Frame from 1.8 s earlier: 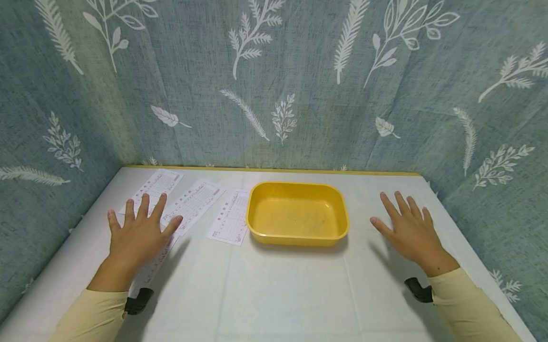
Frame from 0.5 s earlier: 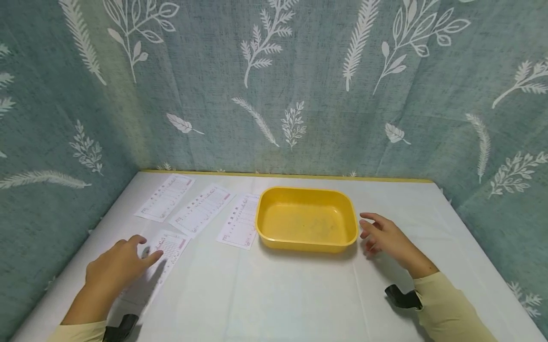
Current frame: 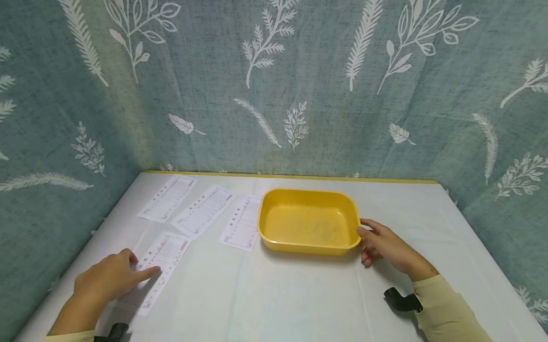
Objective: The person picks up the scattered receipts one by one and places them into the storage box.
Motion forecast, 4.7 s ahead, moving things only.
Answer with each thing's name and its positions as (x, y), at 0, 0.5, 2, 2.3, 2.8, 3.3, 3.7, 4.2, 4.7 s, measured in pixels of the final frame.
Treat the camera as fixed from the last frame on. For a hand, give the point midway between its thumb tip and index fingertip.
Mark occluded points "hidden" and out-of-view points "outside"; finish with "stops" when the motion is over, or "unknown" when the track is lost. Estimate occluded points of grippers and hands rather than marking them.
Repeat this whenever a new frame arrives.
left hand: (140, 266) (140, 273) (143, 270) (144, 274) (142, 271) (138, 272) (132, 273) (125, 271) (124, 263)

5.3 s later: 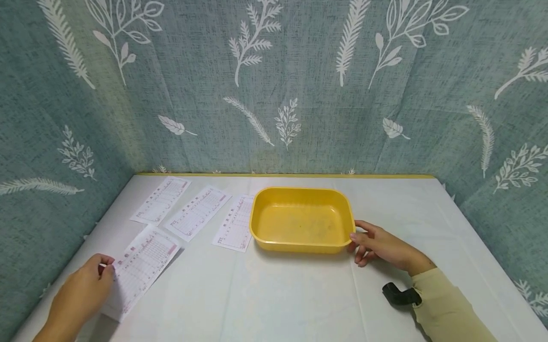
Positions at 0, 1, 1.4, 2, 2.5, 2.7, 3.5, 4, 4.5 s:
white receipt with red print: (140, 268) (162, 256) (174, 251) (190, 244) (204, 238) (208, 236) (229, 224) (243, 224) (260, 223)
left hand: (107, 261) (136, 248) (149, 242) (164, 234) (179, 226) (181, 223) (206, 206) (223, 205) (239, 204)

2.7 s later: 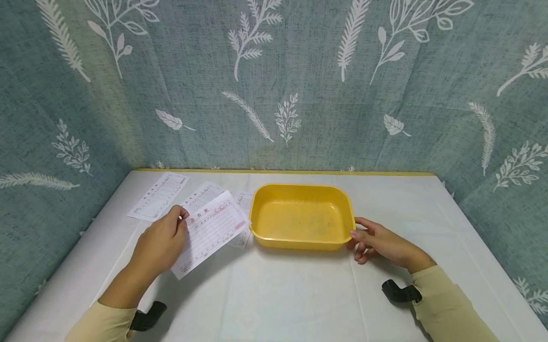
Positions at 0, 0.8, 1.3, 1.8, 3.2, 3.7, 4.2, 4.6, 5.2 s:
white receipt with red print: (206, 233) (228, 221) (242, 221) (259, 220) (291, 213) (297, 215) (295, 219) stops
left hand: (180, 220) (205, 203) (222, 202) (238, 201) (270, 195) (279, 197) (281, 201) (280, 203) (281, 206)

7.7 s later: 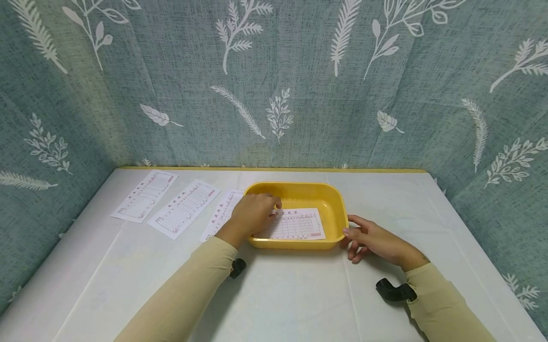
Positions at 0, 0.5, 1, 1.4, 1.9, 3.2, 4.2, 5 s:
left hand: (271, 211) (270, 211) (272, 201) (258, 191) (235, 193) (215, 215) stops

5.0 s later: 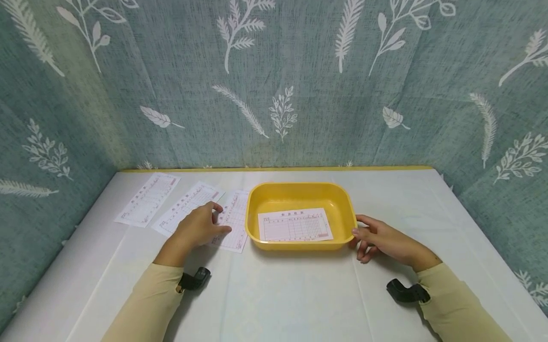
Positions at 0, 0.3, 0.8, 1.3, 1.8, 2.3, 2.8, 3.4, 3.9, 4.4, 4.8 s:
white receipt with red print: (233, 219) (232, 221) (230, 222) (229, 220) (228, 221) (227, 218) (226, 215) (226, 214) (225, 213) (227, 199) (225, 193)
left hand: (219, 220) (221, 220) (222, 221) (222, 219) (219, 213) (217, 209) (216, 204) (214, 202) (212, 199) (207, 191) (203, 187)

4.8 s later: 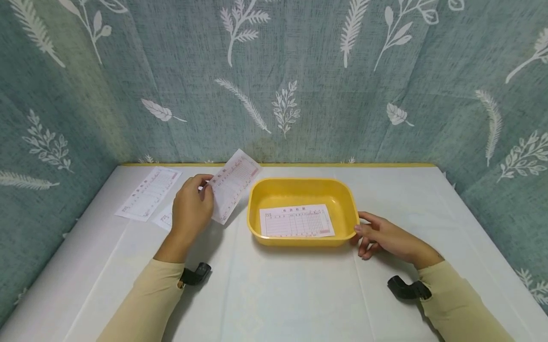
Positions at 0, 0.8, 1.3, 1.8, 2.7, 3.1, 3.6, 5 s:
white receipt with red print: (232, 186) (229, 181) (227, 173) (247, 182) (279, 208) (285, 210) (291, 214) (298, 221)
left hand: (205, 182) (201, 176) (197, 171) (216, 177) (254, 194) (266, 195) (274, 198) (273, 208)

